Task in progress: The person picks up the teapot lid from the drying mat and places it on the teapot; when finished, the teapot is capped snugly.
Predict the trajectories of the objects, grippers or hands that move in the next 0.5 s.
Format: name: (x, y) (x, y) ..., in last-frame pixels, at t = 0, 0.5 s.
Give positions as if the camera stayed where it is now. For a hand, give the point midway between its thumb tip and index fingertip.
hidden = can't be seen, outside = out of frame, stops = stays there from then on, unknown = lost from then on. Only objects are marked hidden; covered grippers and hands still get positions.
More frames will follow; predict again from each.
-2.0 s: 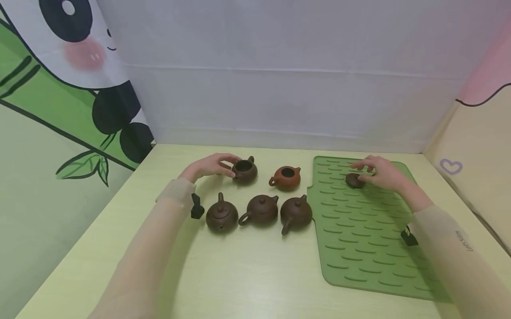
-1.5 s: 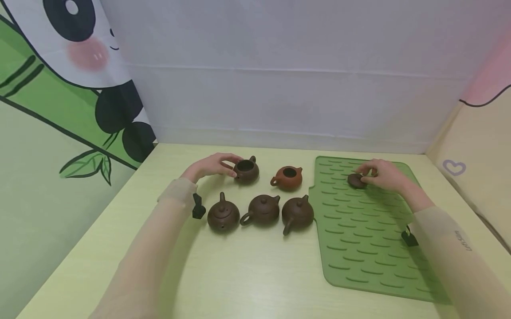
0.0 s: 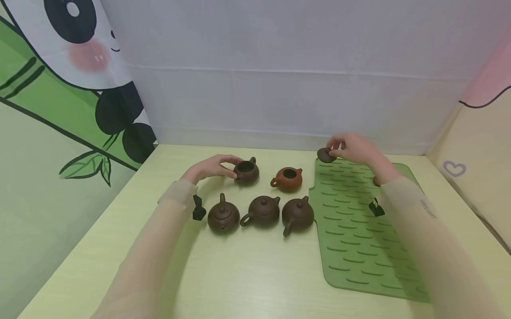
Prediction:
dark brown teapot lid: (327, 155) (302, 148)
right hand: (321, 152) (296, 145)

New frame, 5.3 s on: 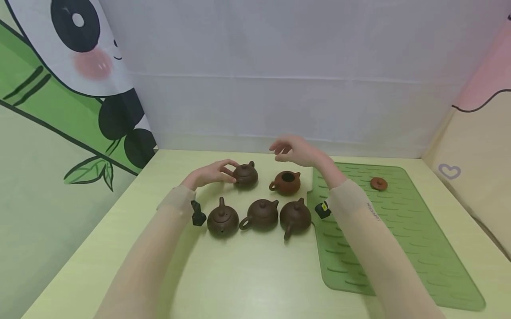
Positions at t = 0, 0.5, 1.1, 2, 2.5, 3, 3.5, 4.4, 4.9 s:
reddish-orange teapot lid: (378, 183) (378, 183) (378, 183) (378, 183) (378, 183) (379, 182) (378, 183) (347, 167) (316, 163)
left hand: (231, 174) (235, 167) (265, 166) (270, 170) (271, 175) stops
right hand: (266, 155) (286, 155) (313, 152) (354, 164) (366, 167) (372, 179) (372, 182) (341, 165) (310, 162)

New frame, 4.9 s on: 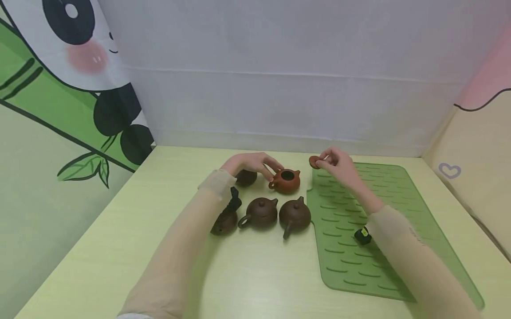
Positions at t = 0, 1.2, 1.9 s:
reddish-orange teapot lid: (316, 162) (288, 171) (287, 175)
right hand: (310, 161) (283, 170) (282, 174)

